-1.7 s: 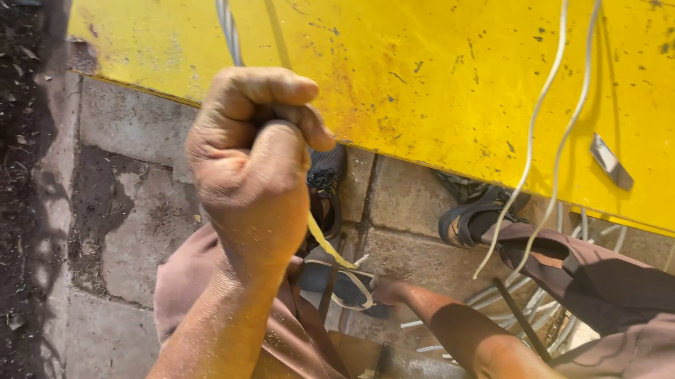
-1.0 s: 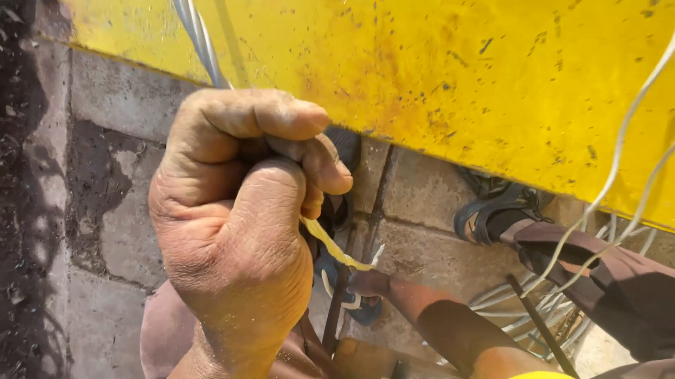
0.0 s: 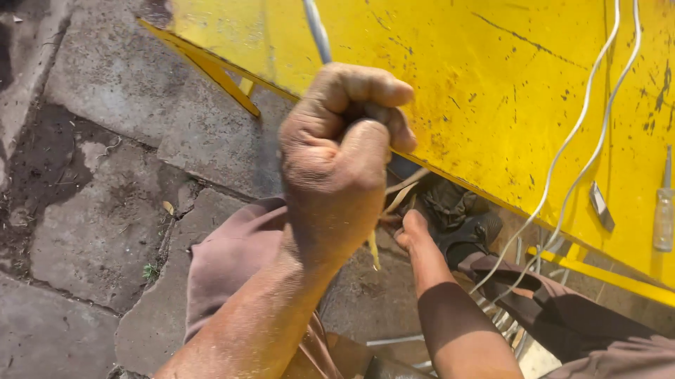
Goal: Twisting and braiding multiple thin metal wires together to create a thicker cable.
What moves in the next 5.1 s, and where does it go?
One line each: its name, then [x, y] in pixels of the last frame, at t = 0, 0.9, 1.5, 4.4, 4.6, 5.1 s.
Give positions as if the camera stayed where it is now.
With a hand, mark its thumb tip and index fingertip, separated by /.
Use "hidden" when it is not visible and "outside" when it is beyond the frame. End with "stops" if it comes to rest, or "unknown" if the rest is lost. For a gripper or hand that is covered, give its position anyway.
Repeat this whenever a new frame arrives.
twisted metal wire bundle: [346, 121] [304, 83] [323, 31] hidden [545, 215] outside
black flip-flop with pale straps: [401, 189] [394, 189] hidden outside outside hidden
left hand: [381, 127]/[404, 101] [343, 115]/[362, 85] [368, 87]/[388, 62] unknown
right hand: [401, 215]/[397, 208] [376, 196]/[376, 202] [354, 150]/[359, 136] outside outside outside/[558, 374]

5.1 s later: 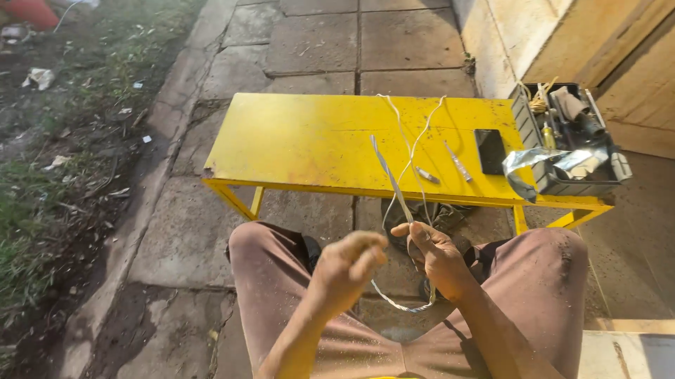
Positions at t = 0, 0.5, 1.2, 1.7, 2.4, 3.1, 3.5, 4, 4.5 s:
twisted metal wire bundle: [422, 247] [384, 256] [396, 253] [390, 258] [408, 242] [397, 216] [339, 242] [293, 244] [282, 241]
left hand: [374, 250]/[385, 241] [334, 178]/[351, 183] [327, 186]/[336, 191] [321, 193]/[330, 201] [329, 199]/[336, 202] [352, 210]/[349, 206] [255, 174]/[247, 174] [164, 157]/[152, 162] [66, 93]/[82, 107]
right hand: [415, 224]/[392, 235] [387, 270]/[375, 272] [404, 264]/[390, 270] [397, 262]/[385, 272] [419, 249]/[406, 261] [402, 211]/[382, 223] [341, 268]/[347, 268] [329, 268]/[343, 285] [338, 252]/[348, 254]

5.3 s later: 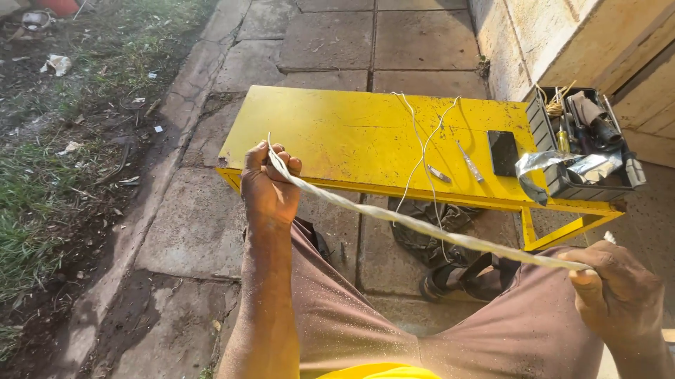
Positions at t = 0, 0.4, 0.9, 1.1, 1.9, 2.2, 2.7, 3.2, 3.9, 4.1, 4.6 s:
twisted metal wire bundle: [422, 226] [419, 119] [436, 242] [397, 305] [419, 265] [422, 186] [420, 198] [382, 241] [340, 210] [334, 233] [355, 245]
left hand: [264, 144]/[268, 146] [267, 139]/[276, 131] [250, 152]/[263, 162] [267, 150]/[270, 168] [278, 160]/[307, 146] [326, 185]/[338, 161] [332, 186]/[338, 183] [323, 178]/[334, 168] [262, 150]/[274, 145] [268, 161]/[284, 160] [255, 187]/[267, 174]
right hand: [579, 272]/[561, 262] [559, 222]/[563, 216] [498, 272]/[506, 266] [492, 311]/[521, 326] [474, 287]/[488, 276] [505, 222]/[503, 219] [472, 230]/[464, 249] [429, 276]/[444, 286] [462, 271]/[469, 278] [464, 292]/[458, 300] [463, 260]/[474, 253]

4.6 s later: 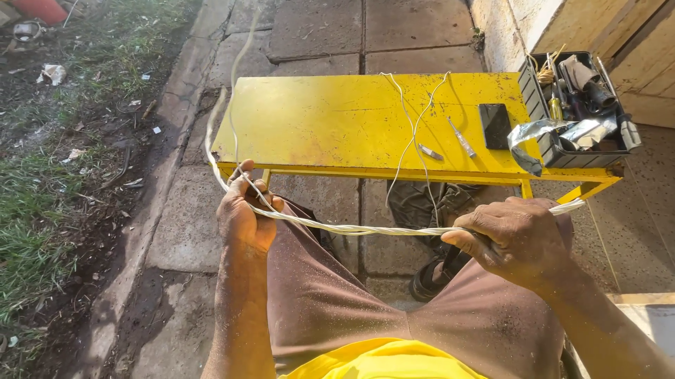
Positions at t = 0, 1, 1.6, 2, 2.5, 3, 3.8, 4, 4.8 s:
twisted metal wire bundle: [343, 228] [325, 221] [280, 219] [274, 209] [265, 221] [311, 202] [328, 124] [346, 83] [390, 140]
single thin wire strand: hidden [233, 199] [304, 202] [322, 109] [478, 99] [430, 143] [429, 153] stops
left hand: [242, 178]/[253, 165] [238, 181]/[276, 177] [213, 172]/[245, 174] [207, 174]/[240, 183] [196, 203]/[237, 199] [284, 169]/[300, 165] [179, 166]/[192, 149] [166, 185]/[168, 168] [244, 176]/[255, 164]
right hand: [447, 236]/[460, 228] [404, 238]/[417, 252] [380, 222]/[386, 248] [411, 190]/[405, 220] [476, 168]/[461, 196] [452, 175]/[447, 195] [427, 175]/[423, 184] [446, 141]/[441, 157] [520, 197]/[523, 223]

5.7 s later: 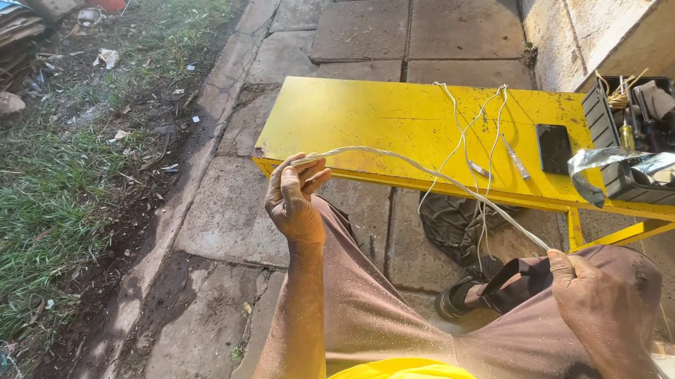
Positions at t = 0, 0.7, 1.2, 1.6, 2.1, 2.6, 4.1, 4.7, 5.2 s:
twisted metal wire bundle: [443, 177] [415, 285] [414, 350] [491, 144] [478, 233] [449, 348] [472, 201] [468, 293] [482, 246]
left hand: [289, 173]/[302, 158] [273, 159]/[290, 155] [283, 150]/[296, 158] [278, 171]/[286, 168] [275, 169]/[298, 172] [297, 166]/[307, 163] [322, 157]/[337, 130] [325, 156]/[349, 157] [375, 186]/[376, 189]
right hand: [553, 256]/[557, 266] [509, 314]/[516, 337] [529, 366]/[562, 371] outside/[643, 278] [546, 273]/[566, 314] [553, 376]/outside [538, 275]/[555, 276] [545, 310]/[586, 323] [553, 268]/[586, 286]

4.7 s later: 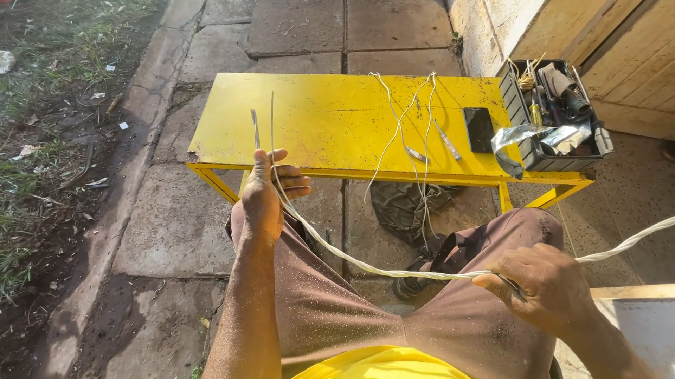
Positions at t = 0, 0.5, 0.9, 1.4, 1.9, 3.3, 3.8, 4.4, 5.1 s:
twisted metal wire bundle: [411, 275] [421, 229] [411, 264] [411, 214] [399, 183] [298, 187] [271, 171] [286, 189] [280, 180]
left hand: [258, 154]/[286, 154] [314, 181]/[318, 184] [295, 172]/[313, 165] [322, 194]/[331, 188] [361, 179]/[355, 149] [293, 180]/[301, 164] [214, 174]/[235, 138] [341, 190]/[342, 181] [295, 182]/[289, 143]
right hand: [479, 281]/[514, 287] [484, 241]/[512, 253] [475, 269]/[491, 266] [494, 255]/[490, 263] [467, 236]/[489, 240] [434, 243]/[459, 263] [427, 221]/[423, 228] [395, 231]/[416, 254] [374, 241]/[359, 251]

